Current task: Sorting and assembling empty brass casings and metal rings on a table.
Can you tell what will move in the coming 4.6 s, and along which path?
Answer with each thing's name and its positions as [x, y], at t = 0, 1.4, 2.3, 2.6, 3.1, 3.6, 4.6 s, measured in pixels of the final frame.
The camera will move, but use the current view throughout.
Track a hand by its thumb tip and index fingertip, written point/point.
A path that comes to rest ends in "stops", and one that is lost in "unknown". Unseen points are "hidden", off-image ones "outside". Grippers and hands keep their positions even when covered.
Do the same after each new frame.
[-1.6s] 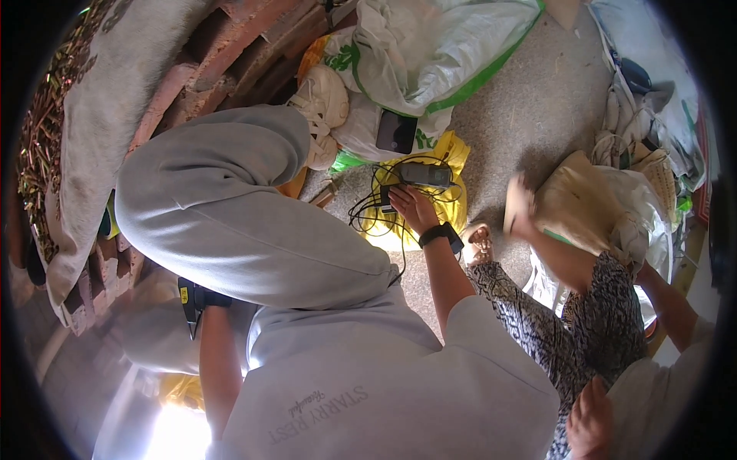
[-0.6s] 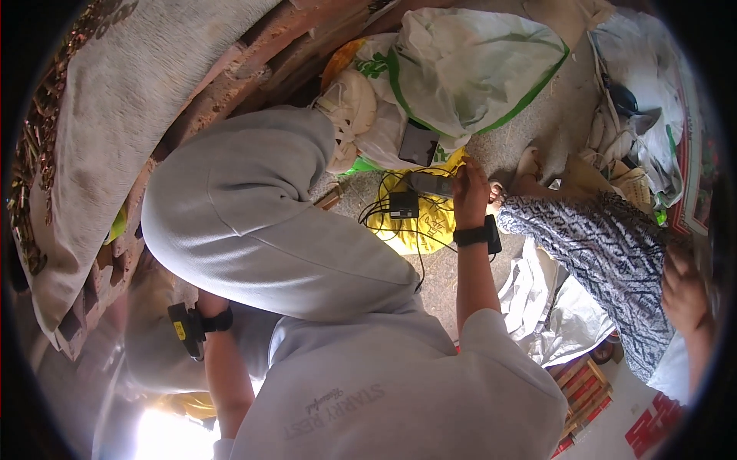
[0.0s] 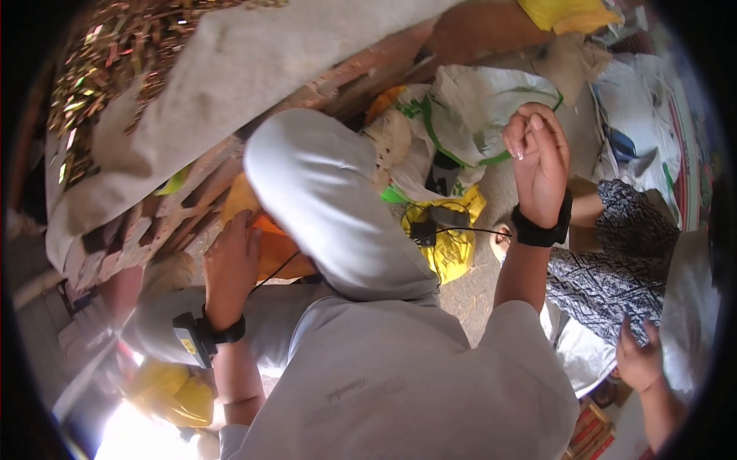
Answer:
brass casing with bolt: hidden hidden hidden [124, 167] hidden hidden [108, 111]
left hand: [252, 237]/[245, 222] [213, 260]/[203, 243] [149, 232]/[148, 222] [129, 162]/[125, 153] [159, 75]/[143, 74] [133, 81]/[131, 86] [96, 135]/[104, 118]
right hand: [534, 121]/[518, 109] [579, 249]/[572, 236] [420, 58]/[397, 58] [210, 46]/[202, 51] [185, 52]/[182, 39] [182, 56]/[176, 47] [131, 89]/[130, 81]

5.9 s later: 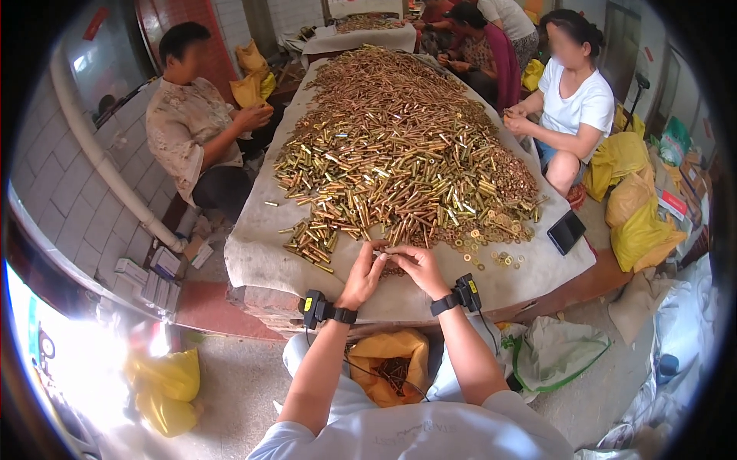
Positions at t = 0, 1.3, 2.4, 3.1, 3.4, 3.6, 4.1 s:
brass casing with bolt: [385, 254] [368, 250] [396, 260] [414, 272] [416, 278] [416, 283] [413, 288]
small metal ring: hidden [458, 249] [407, 258] [427, 270] [427, 277] [427, 280] [425, 285]
left hand: [384, 254]/[387, 245] [377, 250]/[375, 248] [393, 265]/[390, 257] [412, 279]/[405, 273] [412, 284]/[404, 279] [412, 289]/[405, 285] [411, 294]/[404, 290]
right hand: [393, 259]/[388, 253] [456, 252]/[459, 246] [411, 264]/[411, 254] [433, 275]/[427, 262] [438, 277]/[433, 270] [438, 282]/[435, 275] [433, 289]/[429, 279]

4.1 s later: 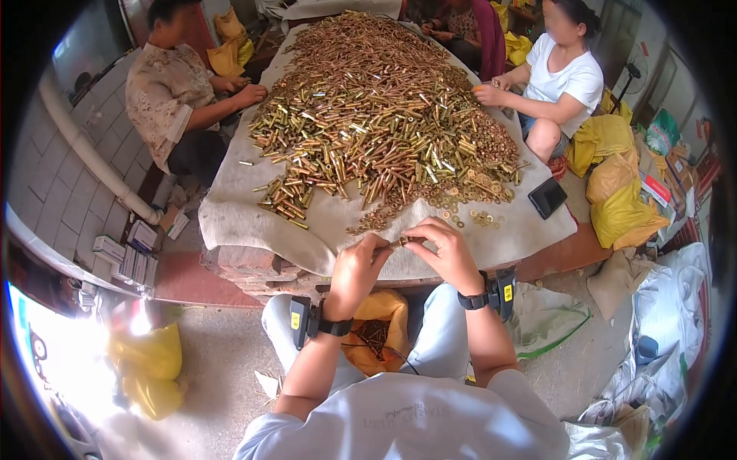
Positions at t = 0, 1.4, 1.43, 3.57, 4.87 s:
brass casing with bolt: [391, 244] [398, 253] [398, 253] [393, 255] [382, 281]
left hand: [390, 250]/[382, 246] [397, 263]/[394, 259] [398, 263]/[394, 260] [393, 261]/[388, 259] [375, 283]/[364, 271]
right hand: [412, 245]/[408, 233] [405, 255]/[407, 240] [404, 255]/[407, 239] [412, 248]/[405, 230] [392, 284]/[393, 279]

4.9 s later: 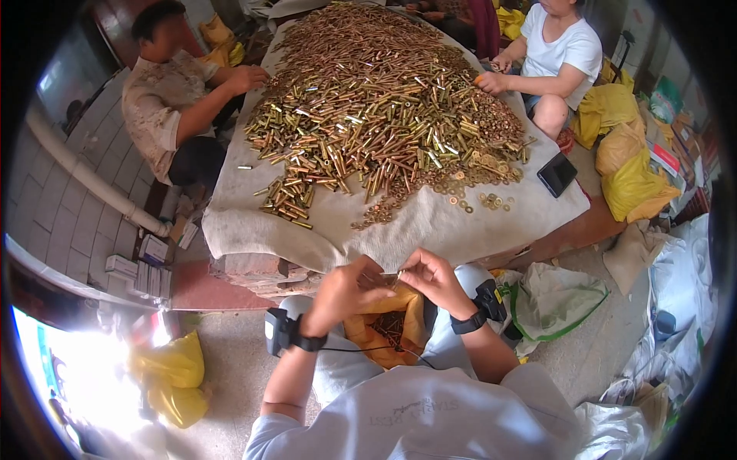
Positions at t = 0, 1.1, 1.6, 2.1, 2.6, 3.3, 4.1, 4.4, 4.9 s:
brass casing with bolt: hidden hidden hidden [376, 250] [403, 257] [390, 270] [362, 258] stops
left hand: [383, 278]/[371, 265] [365, 183]/[356, 184] [364, 185]/[356, 184] [376, 256]/[376, 254] [373, 259]/[374, 254] [390, 271]/[392, 270] [371, 269]/[368, 261] [376, 271]/[374, 264] [373, 272]/[372, 266]
right hand: [401, 277]/[401, 272] [415, 207]/[411, 207] [393, 297]/[390, 295] [388, 259]/[385, 248] [407, 261]/[407, 250] [393, 271]/[386, 270] [390, 220]/[397, 211] [385, 217]/[392, 212] [441, 189]/[445, 183]

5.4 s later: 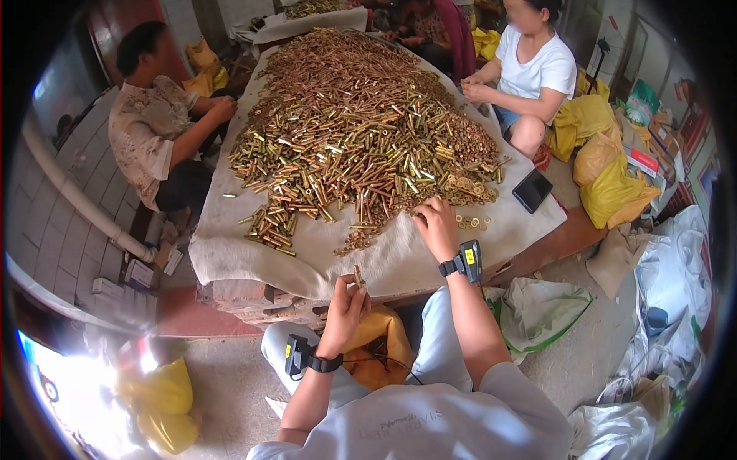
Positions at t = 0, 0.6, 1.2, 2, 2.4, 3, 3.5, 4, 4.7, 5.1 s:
brass casing with bolt: [358, 277] [368, 268] [374, 273] [377, 277] [377, 278] [369, 271] [366, 285] [375, 346] hidden hidden
small metal ring: [415, 214] [408, 224] [381, 262] [380, 264] [383, 264] [374, 260] hidden hidden hidden hidden
left hand: [362, 290]/[360, 283] [368, 282]/[365, 275] [371, 285]/[368, 280] [377, 284]/[374, 281] [376, 285]/[373, 280] [364, 279]/[362, 276] [368, 296]/[356, 288] [274, 237]/[273, 230] [298, 226]/[285, 224] [302, 228]/[289, 225]
right hand: [416, 218]/[418, 210] [407, 229]/[408, 225] [386, 268]/[379, 259] [380, 272]/[377, 259] [382, 269]/[380, 257] [388, 267]/[375, 250] [374, 278]/[376, 273] [368, 334]/[369, 318] [380, 326]/[380, 316] [381, 310]/[381, 301]

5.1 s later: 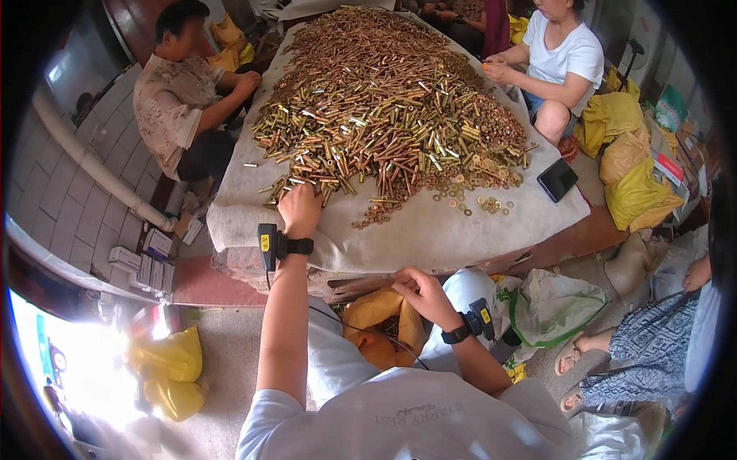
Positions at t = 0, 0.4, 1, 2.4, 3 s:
brass casing with bolt: hidden [370, 201] [381, 230] [375, 256] [385, 254]
small metal ring: hidden hidden hidden [438, 199] [398, 237]
left hand: [324, 198]/[312, 195] [365, 211]/[363, 207] [353, 242]/[352, 237] [379, 267]/[381, 259] [385, 263]/[388, 257]
right hand: [397, 286]/[398, 277] [394, 225]/[395, 206] [390, 220]/[390, 219] [432, 204]/[436, 197] [400, 242]/[396, 234]

